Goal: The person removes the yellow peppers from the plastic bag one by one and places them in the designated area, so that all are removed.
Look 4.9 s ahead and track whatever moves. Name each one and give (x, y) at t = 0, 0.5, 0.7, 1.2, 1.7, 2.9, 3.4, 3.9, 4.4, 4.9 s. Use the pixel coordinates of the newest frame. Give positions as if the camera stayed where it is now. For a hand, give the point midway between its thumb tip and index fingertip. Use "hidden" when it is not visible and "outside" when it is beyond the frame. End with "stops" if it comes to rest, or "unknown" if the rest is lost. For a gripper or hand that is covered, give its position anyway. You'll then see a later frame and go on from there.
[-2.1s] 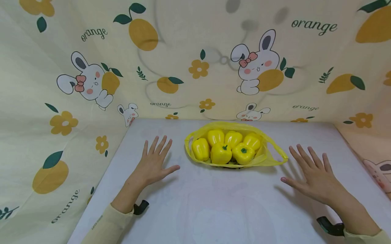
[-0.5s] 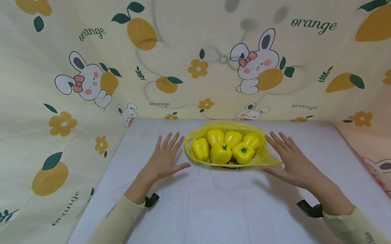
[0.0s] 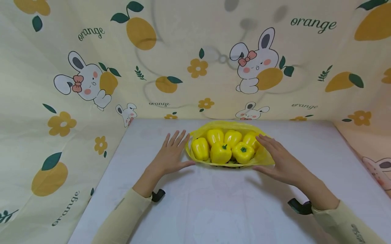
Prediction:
yellow bell pepper: (243, 152) (243, 152) (243, 152) (243, 152) (244, 153) (244, 151) (245, 149) (250, 145) (262, 139) (279, 135)
right hand: (258, 153) (254, 154) (253, 154) (251, 155) (250, 156) (251, 154) (253, 153) (257, 149) (270, 143) (284, 136)

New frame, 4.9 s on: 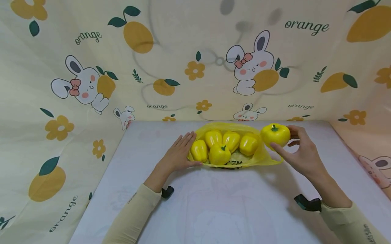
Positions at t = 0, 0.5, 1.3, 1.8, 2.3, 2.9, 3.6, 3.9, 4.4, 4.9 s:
yellow bell pepper: (276, 136) (287, 134) (288, 141) (285, 146) stops
right hand: (281, 136) (293, 133) (295, 138) (293, 141) (294, 142) (293, 142) (294, 141) (295, 140) (297, 138) (291, 134)

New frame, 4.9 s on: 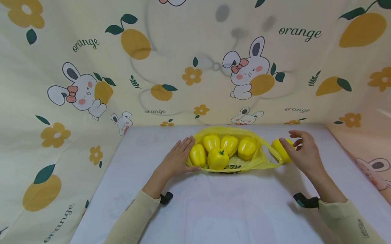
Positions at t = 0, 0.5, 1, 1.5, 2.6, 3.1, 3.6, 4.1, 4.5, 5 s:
right hand: (288, 137) (270, 143) (254, 151) (241, 158) (228, 158) (227, 158) (226, 160) (225, 163) (223, 163) (229, 157)

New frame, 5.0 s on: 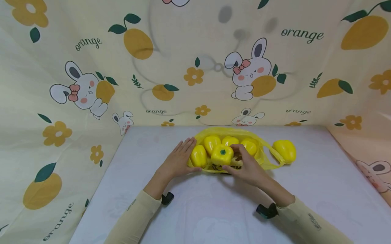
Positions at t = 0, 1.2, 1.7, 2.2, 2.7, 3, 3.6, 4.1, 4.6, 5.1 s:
yellow bell pepper: (222, 155) (260, 140) (276, 137) (292, 135) (304, 139) (307, 140) (311, 144) (308, 147) (306, 150) (304, 150)
right hand: (230, 158) (267, 141) (283, 136) (300, 134) (312, 136) (317, 138) (322, 141) (320, 144) (317, 146) (314, 147)

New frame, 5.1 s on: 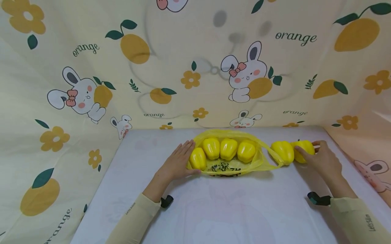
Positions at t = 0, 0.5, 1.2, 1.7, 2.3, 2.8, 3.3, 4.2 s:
right hand: (311, 148) (311, 148) (303, 142) (285, 142) (258, 151) (256, 150) stops

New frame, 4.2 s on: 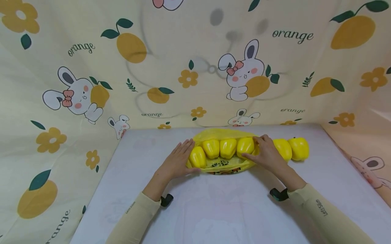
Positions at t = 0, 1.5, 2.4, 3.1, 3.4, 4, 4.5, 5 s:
yellow bell pepper: (245, 148) (245, 149) (246, 148) (255, 144) (260, 141) (280, 139) (299, 139) (313, 139)
right hand: (252, 147) (251, 150) (253, 148) (261, 144) (267, 142) (287, 141) (305, 140) (320, 140)

